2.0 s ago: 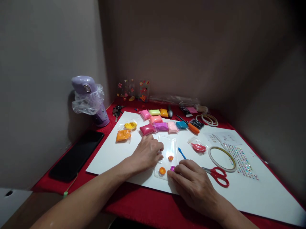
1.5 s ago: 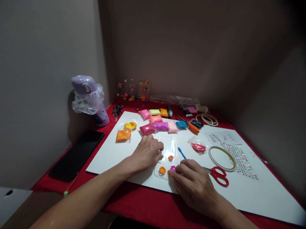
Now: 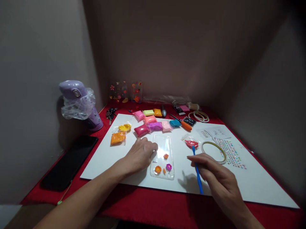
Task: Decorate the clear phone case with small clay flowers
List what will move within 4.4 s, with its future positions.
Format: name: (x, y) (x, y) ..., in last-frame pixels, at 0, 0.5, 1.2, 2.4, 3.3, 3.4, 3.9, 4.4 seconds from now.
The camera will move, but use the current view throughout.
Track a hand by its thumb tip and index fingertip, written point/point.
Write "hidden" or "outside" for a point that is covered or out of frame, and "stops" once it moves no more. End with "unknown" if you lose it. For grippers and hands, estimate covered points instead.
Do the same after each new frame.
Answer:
blue sculpting tool: (197, 171) (196, 187) (188, 180) (188, 178) (187, 177) (188, 179) stops
right hand: (200, 165)/(190, 160) (184, 182)/(177, 173) (180, 177)/(176, 176) (177, 173)/(176, 176) (176, 172)/(176, 176) (177, 174)/(177, 176) stops

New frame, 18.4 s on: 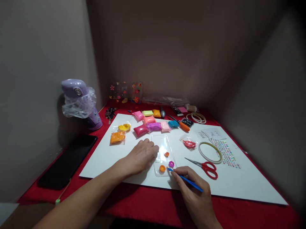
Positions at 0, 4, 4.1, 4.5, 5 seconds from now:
blue sculpting tool: (185, 179) (184, 143) stops
left hand: (154, 154)/(155, 157) (153, 154)/(155, 157) (153, 154)/(155, 157) (149, 150)/(153, 153) (151, 149)/(153, 151)

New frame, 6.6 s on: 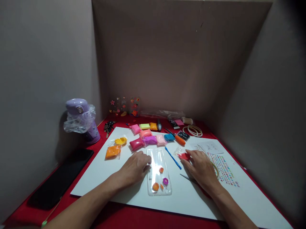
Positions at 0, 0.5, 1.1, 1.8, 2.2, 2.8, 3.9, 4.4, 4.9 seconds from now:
small bag of red clay: (184, 156) (183, 154) (182, 155) (176, 156) (173, 162) (174, 163) (174, 166) stops
left hand: (146, 165)/(148, 166) (147, 165)/(150, 164) (148, 159)/(151, 160) (153, 155)/(152, 159) (157, 146)/(156, 146) (162, 153)/(160, 154) (166, 156)/(163, 163) (167, 158)/(164, 162) (167, 158)/(165, 166)
right hand: (183, 157)/(185, 152) (182, 157)/(184, 153) (183, 157)/(184, 154) (178, 161)/(178, 150) (173, 166)/(174, 156) (174, 171)/(176, 161) (177, 170)/(173, 169) stops

